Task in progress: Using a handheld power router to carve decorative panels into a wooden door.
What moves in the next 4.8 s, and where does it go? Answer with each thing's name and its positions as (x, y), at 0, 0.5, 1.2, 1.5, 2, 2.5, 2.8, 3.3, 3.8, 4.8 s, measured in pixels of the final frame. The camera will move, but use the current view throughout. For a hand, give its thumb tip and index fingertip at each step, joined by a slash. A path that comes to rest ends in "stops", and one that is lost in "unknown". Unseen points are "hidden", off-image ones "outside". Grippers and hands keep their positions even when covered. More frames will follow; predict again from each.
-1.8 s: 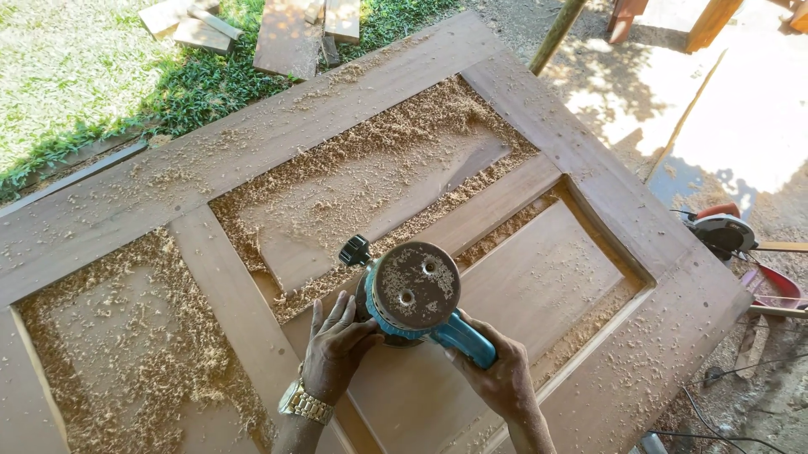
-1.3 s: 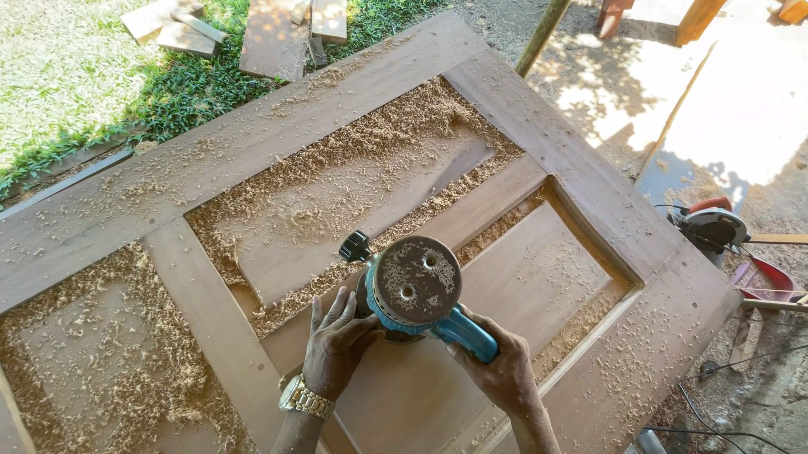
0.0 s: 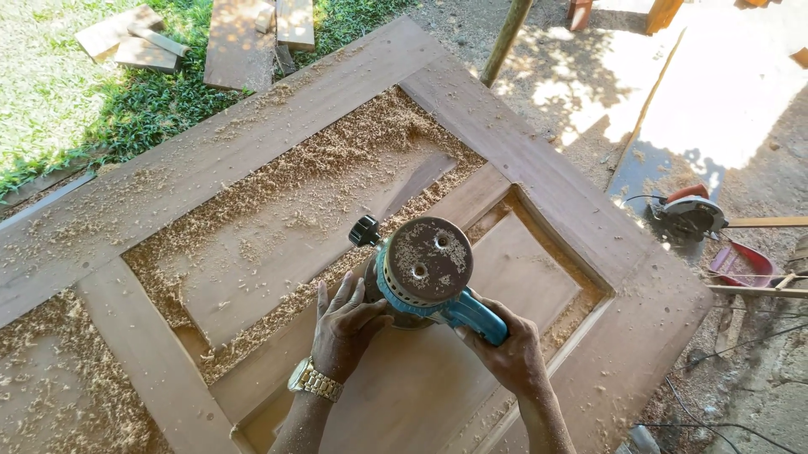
teal handheld power router: (423, 274) (439, 257) (473, 228) (491, 223) (505, 202) (529, 176) (539, 163) (547, 143) (555, 126) (551, 119)
left hand: (389, 323)/(384, 302) (405, 305)/(398, 286) (438, 276)/(431, 259) (453, 269)/(446, 253) (461, 253)/(456, 234) (482, 222)/(477, 206) (490, 206)/(486, 193) (499, 188)/(494, 175) (507, 170)/(501, 164) (500, 168)/(497, 164)
right hand: (457, 330)/(468, 293) (474, 313)/(485, 280) (511, 284)/(521, 255) (522, 279)/(534, 252) (532, 257)/(542, 233) (552, 226)/(561, 208) (560, 212)/(567, 197) (568, 190)/(573, 177) (575, 176)/(580, 162) (575, 171)/(579, 164)

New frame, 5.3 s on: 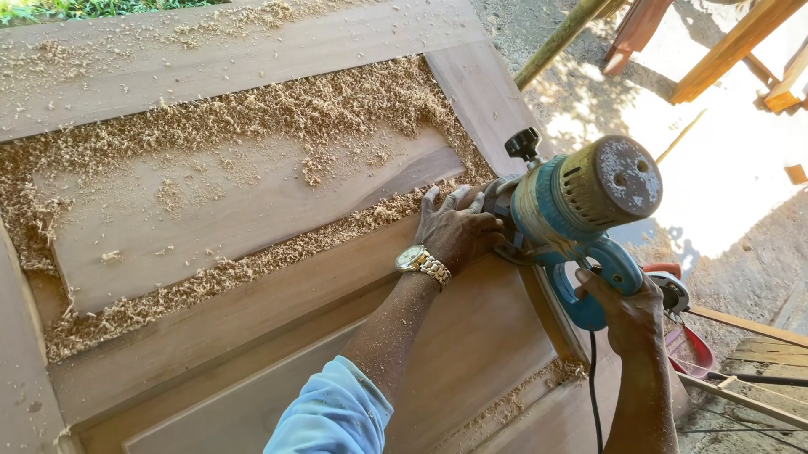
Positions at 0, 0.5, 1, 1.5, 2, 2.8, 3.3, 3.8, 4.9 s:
teal handheld power router: (574, 206) (572, 206) (571, 215) (574, 226) (575, 240) (572, 257) (577, 264) (582, 271) (592, 296)
left hand: (500, 240)/(498, 231) (502, 236)/(502, 226) (503, 245)/(504, 236) (506, 258)/(506, 248) (505, 270)/(508, 259) (506, 285)/(510, 274) (511, 291)/(514, 279) (515, 296)/(519, 284) (525, 317)/(527, 305)
right hand: (583, 274)/(589, 264) (585, 278)/(591, 266) (587, 286)/(594, 273) (587, 300)/(597, 277) (588, 314)/(599, 287) (589, 331)/(597, 308) (593, 337)/(601, 314) (598, 345)/(603, 320) (603, 369)/(611, 348)

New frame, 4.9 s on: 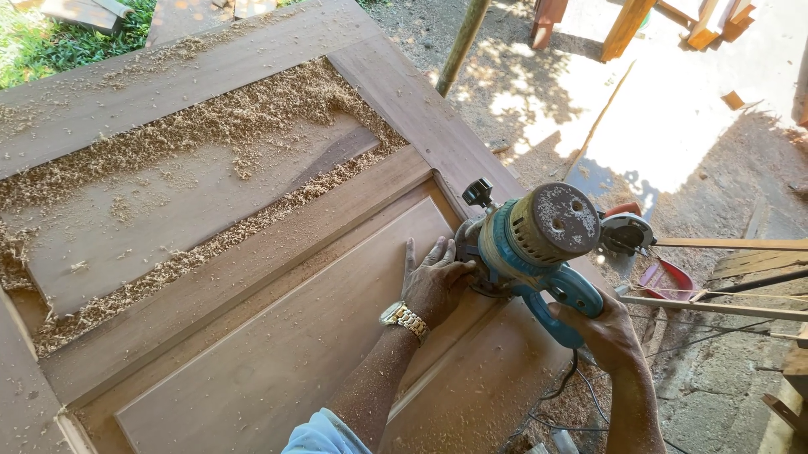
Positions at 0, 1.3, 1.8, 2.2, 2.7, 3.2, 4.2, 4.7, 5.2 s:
teal handheld power router: (532, 245) (556, 256) (561, 258) (562, 259) (562, 262) (558, 271) (529, 302) (513, 314) (504, 321)
left hand: (472, 277)/(475, 267) (487, 287)/(493, 273) (492, 288)/(499, 273) (491, 289)/(499, 273) (494, 286)/(502, 273) (495, 290)/(497, 284) (468, 324)/(468, 312) (452, 336)/(453, 324) (442, 341)/(444, 330)
right hand: (555, 309)/(564, 291) (573, 328)/(585, 315) (578, 330)/(588, 317) (579, 332)/(589, 317) (573, 333)/(587, 315) (565, 347)/(577, 330) (534, 381)/(547, 358) (515, 397)/(532, 372) (506, 404)/(523, 376)

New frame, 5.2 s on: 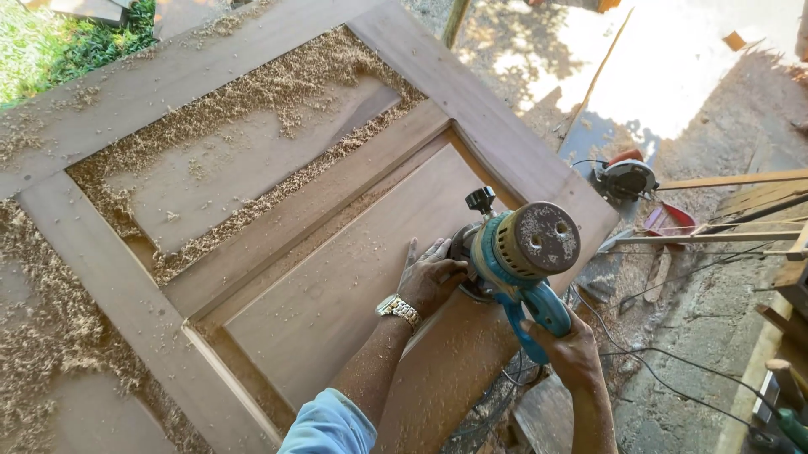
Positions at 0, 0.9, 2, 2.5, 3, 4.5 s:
teal handheld power router: (520, 255) (462, 296) (397, 346) (356, 371) (313, 403) (253, 446)
left hand: (464, 276)/(465, 267) (403, 315)/(407, 304) (342, 373)/(348, 359) (300, 395)/(308, 378) (251, 431)/(259, 414) outside
right hand: (524, 326)/(539, 304) (459, 376)/(482, 346) (398, 440)/(424, 396) outside/(383, 421) outside outside

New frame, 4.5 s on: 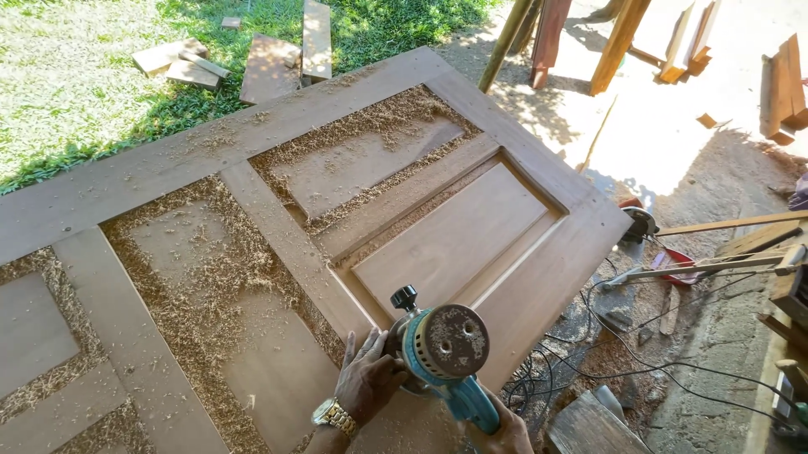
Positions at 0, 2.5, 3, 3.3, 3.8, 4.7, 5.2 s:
teal handheld power router: (441, 349) (400, 317) (345, 281) (328, 266) (315, 257) (306, 257) (318, 251)
left hand: (406, 377)/(402, 366) (365, 340)/(354, 335) (315, 307)/(311, 299) (302, 296)/(297, 285) (287, 291)/(289, 270) (276, 289)/(277, 275) (287, 283)/(283, 274)
right hand: (465, 422)/(475, 378) (422, 405)/(435, 369) (361, 335)/(379, 297) (346, 317)/(364, 275) (340, 301)/(356, 263) (328, 301)/(344, 267) (336, 290)/(353, 263)

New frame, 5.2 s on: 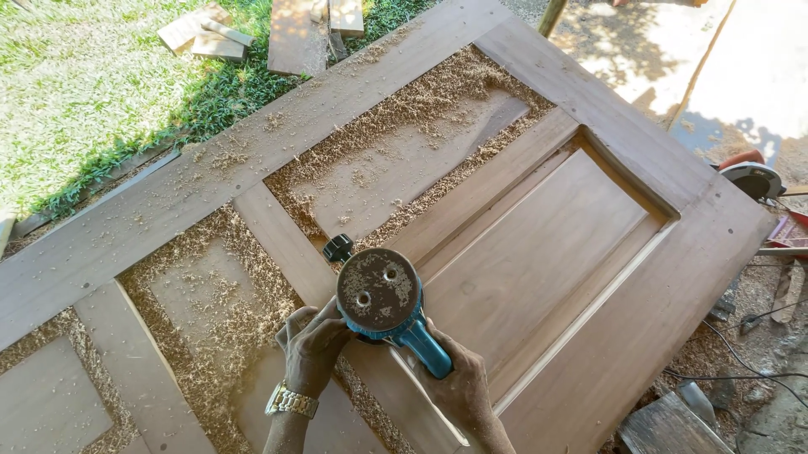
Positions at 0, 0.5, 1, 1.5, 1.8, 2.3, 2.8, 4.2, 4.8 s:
teal handheld power router: (381, 300) (399, 285) (415, 273) (442, 253) (467, 238) (505, 217) (533, 197) (610, 140) (632, 118)
left hand: (351, 335)/(346, 325) (369, 321)/(362, 310) (386, 309)/(378, 297) (409, 291)/(401, 275) (434, 274)/(426, 259) (469, 255)/(462, 240) (497, 234)/(489, 224) (566, 177)/(562, 169) (585, 155)/(580, 151)
right hand: (410, 360)/(426, 320) (427, 343)/(443, 306) (445, 330)/(459, 293) (467, 308)/(480, 275) (493, 292)/(504, 263) (533, 271)/(543, 244) (563, 249)/(572, 224) (636, 187)/(649, 166) (650, 168)/(662, 156)

